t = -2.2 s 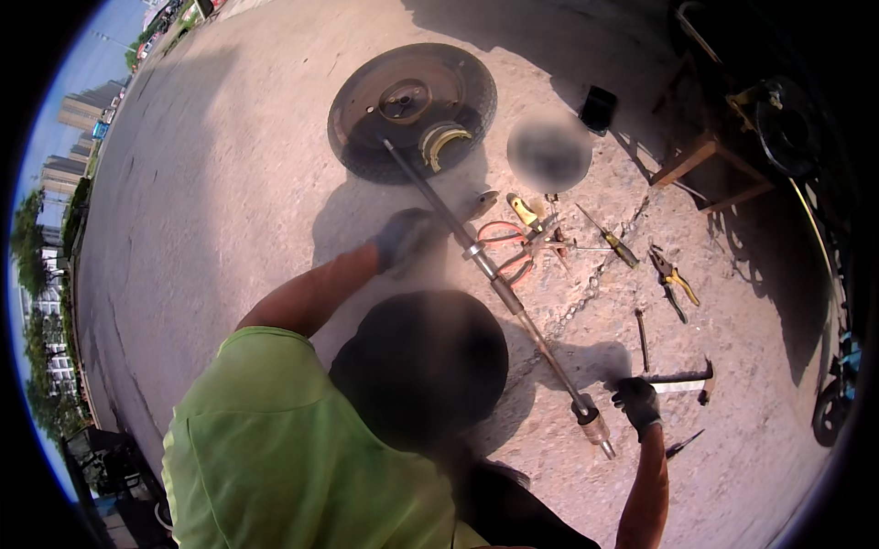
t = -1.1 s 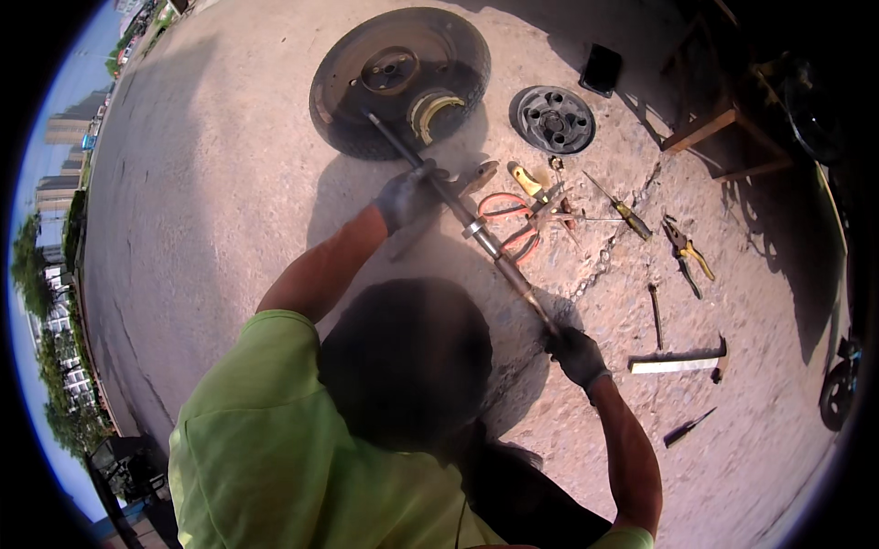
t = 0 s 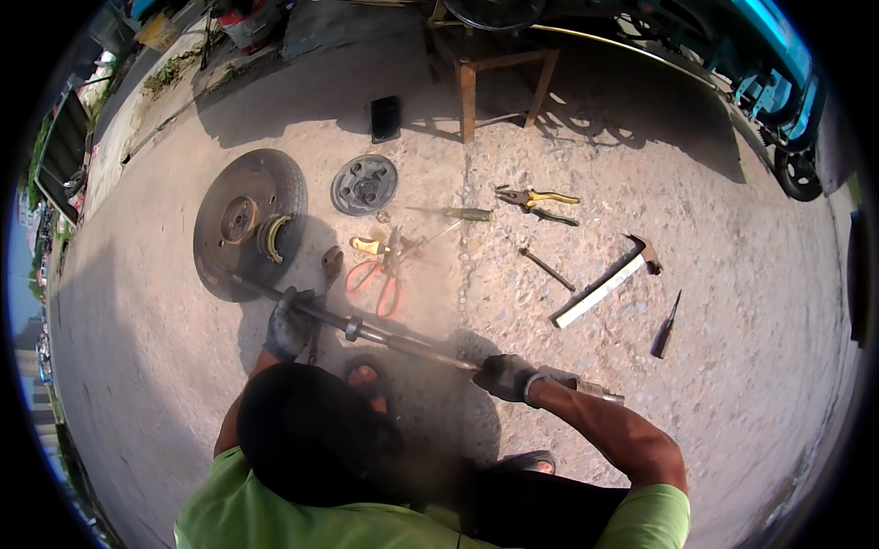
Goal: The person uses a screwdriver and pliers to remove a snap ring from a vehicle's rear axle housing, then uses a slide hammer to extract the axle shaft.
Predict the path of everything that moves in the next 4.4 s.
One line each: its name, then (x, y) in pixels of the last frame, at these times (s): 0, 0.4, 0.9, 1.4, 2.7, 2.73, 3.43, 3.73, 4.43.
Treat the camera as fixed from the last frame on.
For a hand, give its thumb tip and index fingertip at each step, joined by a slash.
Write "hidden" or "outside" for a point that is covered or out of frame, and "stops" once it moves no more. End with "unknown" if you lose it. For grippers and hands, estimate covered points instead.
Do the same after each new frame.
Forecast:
long steel axle shaft with bearing: (405, 346) (387, 324) (378, 318) (382, 319) (385, 322) (389, 326) (379, 329) (383, 330) (411, 336)
left hand: (287, 292)/(306, 293) (273, 281)/(295, 281) (290, 293)/(307, 308) (374, 20)/(388, 22) (404, 10)/outside (402, 9)/(401, 1) (403, 20)/(391, 24) (420, 18)/(400, 19) (389, 26)/(387, 26)
right hand: (473, 376)/(485, 379) (444, 340)/(436, 333) (445, 335)/(435, 330) (456, 340)/(445, 329) (445, 336)/(452, 331) (444, 336)/(451, 331) (445, 343)/(453, 338) (446, 343)/(453, 339) (608, 217)/(608, 208)

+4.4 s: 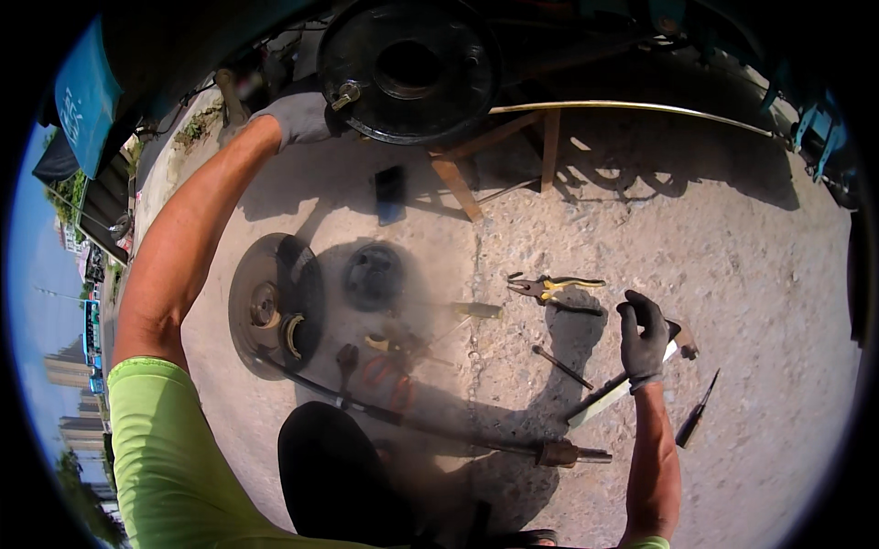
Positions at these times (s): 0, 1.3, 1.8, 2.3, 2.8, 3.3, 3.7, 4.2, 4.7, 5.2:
left hand: (345, 120)/(349, 116) (286, 92)/(302, 83) (273, 88)/(289, 80) (277, 92)/(293, 87) (286, 115)/(299, 106) (298, 141)/(305, 125) (325, 164)/(326, 148) (352, 136)/(350, 114) (353, 150)/(356, 132) (366, 145)/(360, 112)

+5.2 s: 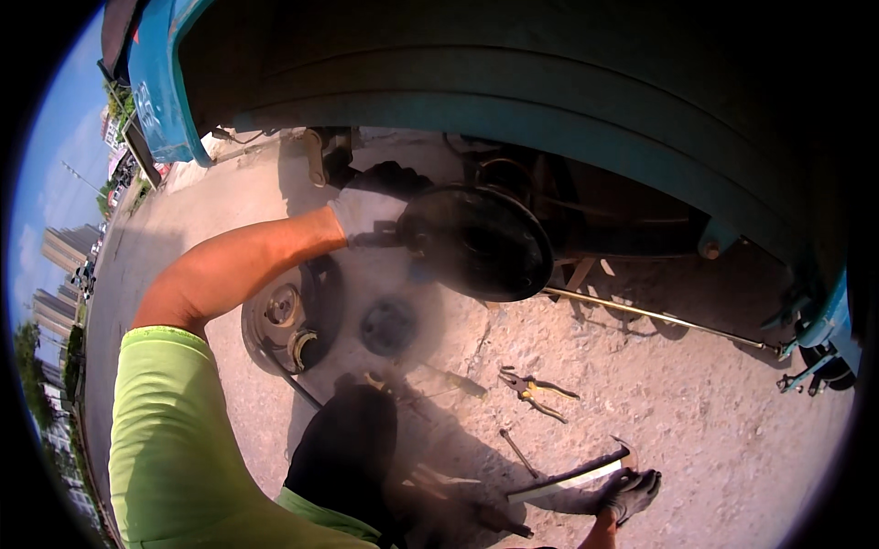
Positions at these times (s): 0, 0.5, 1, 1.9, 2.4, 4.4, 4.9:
left hand: (422, 244)/(426, 205) (411, 227)/(419, 194) (398, 227)/(396, 219) (379, 204)/(380, 193) (379, 204)/(384, 189) (379, 167)/(401, 151) (378, 168)/(399, 151)

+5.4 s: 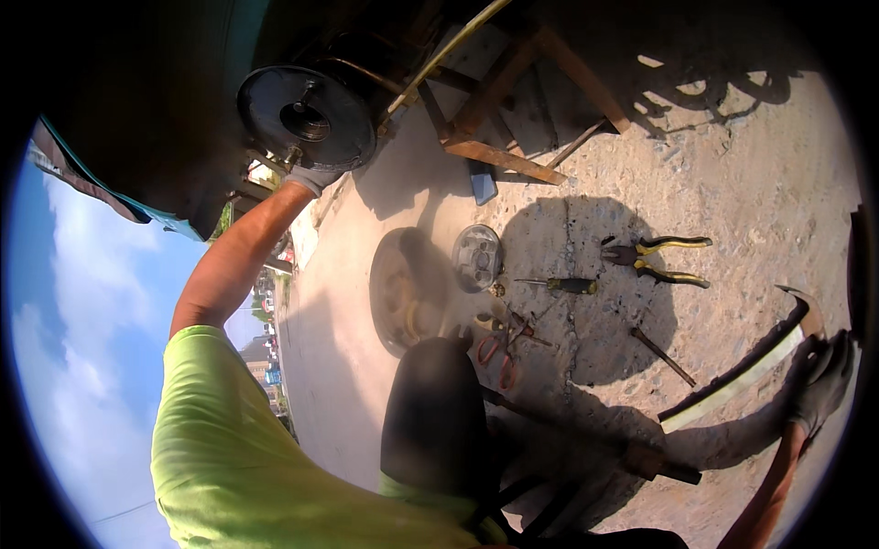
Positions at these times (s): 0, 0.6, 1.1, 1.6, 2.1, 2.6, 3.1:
long steel axle shaft with bearing: (519, 410) (519, 410) (519, 410) (519, 410) (519, 410) (519, 410) (508, 388)
left hand: (351, 138)/(352, 116) (361, 149)/(360, 130) (370, 155)/(369, 140) (374, 144)/(371, 130) (372, 130)/(366, 125) (379, 125)/(369, 107) (396, 184)/(370, 149)
right hand: (830, 340)/(847, 330) (829, 339)/(846, 332) (829, 339)/(846, 332) (830, 339)/(847, 332) (829, 334)/(846, 328) (778, 354)/(792, 332) (695, 440)/(702, 436)

